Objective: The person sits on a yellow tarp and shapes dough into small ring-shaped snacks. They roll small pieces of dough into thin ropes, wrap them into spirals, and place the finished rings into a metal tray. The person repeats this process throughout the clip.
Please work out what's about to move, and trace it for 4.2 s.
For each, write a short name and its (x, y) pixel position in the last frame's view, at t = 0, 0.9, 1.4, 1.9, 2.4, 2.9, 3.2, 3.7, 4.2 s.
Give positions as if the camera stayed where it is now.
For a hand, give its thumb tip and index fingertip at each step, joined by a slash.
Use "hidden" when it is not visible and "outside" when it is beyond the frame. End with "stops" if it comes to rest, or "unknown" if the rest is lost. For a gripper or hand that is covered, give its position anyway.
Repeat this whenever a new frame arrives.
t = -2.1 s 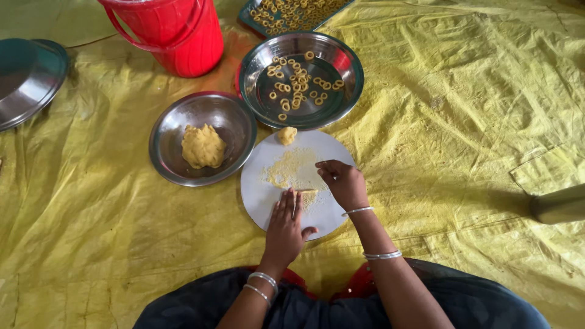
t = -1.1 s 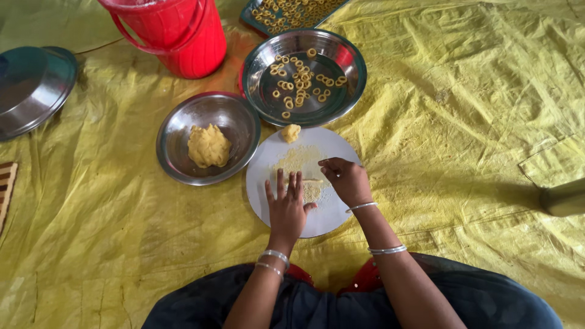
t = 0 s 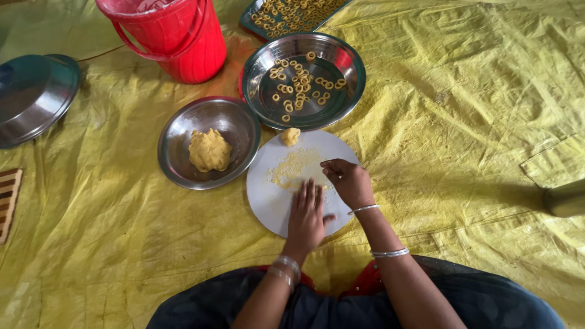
thin dough strip shaped into a ring: (323, 187) (289, 190) (305, 194) (291, 198) (294, 197) (294, 202) (293, 205) (299, 215) (301, 215)
left hand: (336, 215)/(317, 183) (269, 193)/(288, 215) (297, 208)/(304, 222) (288, 199)/(289, 193) (290, 200)/(292, 192) (291, 197)/(295, 198) (294, 201)/(296, 194) (299, 209)/(292, 187) (297, 211)/(298, 197)
right hand: (326, 170)/(326, 165) (310, 199)/(296, 190) (315, 197)/(315, 193) (302, 204)/(306, 198) (303, 199)/(303, 189) (298, 202)/(296, 183) (293, 203)/(294, 176) (301, 208)/(299, 202) (329, 175)/(324, 182)

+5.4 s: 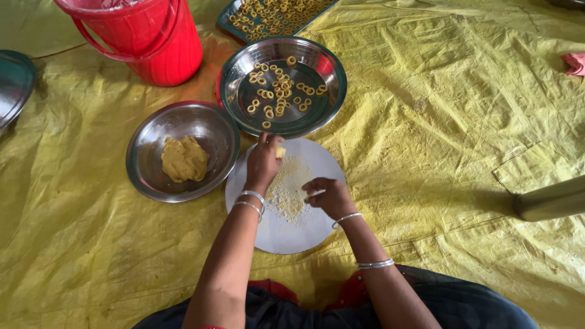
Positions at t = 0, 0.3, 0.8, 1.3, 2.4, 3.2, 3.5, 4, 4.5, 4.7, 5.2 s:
small yellow dough lump: (279, 152) (282, 176) (287, 199) (293, 195) (268, 166) (257, 159) stops
dough piece rolled into a rope: hidden hidden hidden hidden (302, 197) (300, 221) (300, 231) (302, 229) (304, 227) (305, 226) hidden
left hand: (285, 160)/(281, 141) (293, 178)/(287, 169) (288, 193)/(291, 194) (290, 188)/(294, 191) (275, 172)/(259, 141) (267, 243)/(249, 207) stops
right hand: (311, 199)/(308, 190) (310, 186)/(309, 172) (295, 198)/(294, 186) (299, 202)/(299, 184) (324, 199)/(304, 183) (282, 159)/(305, 128) (272, 261)/(280, 219) (280, 224)/(292, 184) (284, 173)/(299, 139) (271, 255)/(277, 215) (288, 197)/(299, 160)

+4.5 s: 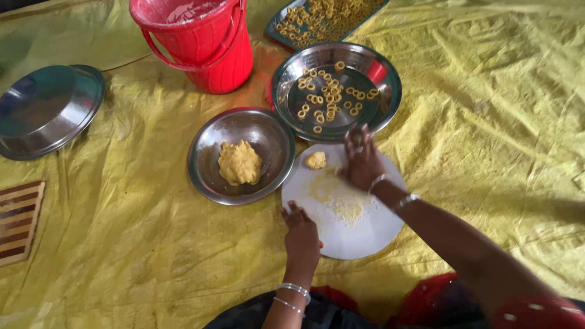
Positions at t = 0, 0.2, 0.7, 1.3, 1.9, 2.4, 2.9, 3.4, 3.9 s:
dough piece rolled into a rope: (356, 230) (357, 229) hidden hidden (370, 210) (352, 205) (334, 200) (326, 216) (336, 221)
left hand: (314, 244)/(298, 205) (316, 241)/(298, 207) (315, 243)/(297, 205) (315, 244)/(298, 206) (317, 242)/(299, 207) (314, 240)/(298, 206) (317, 241)/(296, 204) (315, 245)/(286, 202) (311, 239)/(272, 201)
right hand: (333, 174)/(349, 139) (321, 257)/(327, 216) (337, 198)/(348, 160) (335, 219)/(339, 178) (328, 235)/(335, 193) (335, 186)/(349, 151) (341, 197)/(356, 159) (325, 232)/(335, 189) (316, 243)/(327, 196)

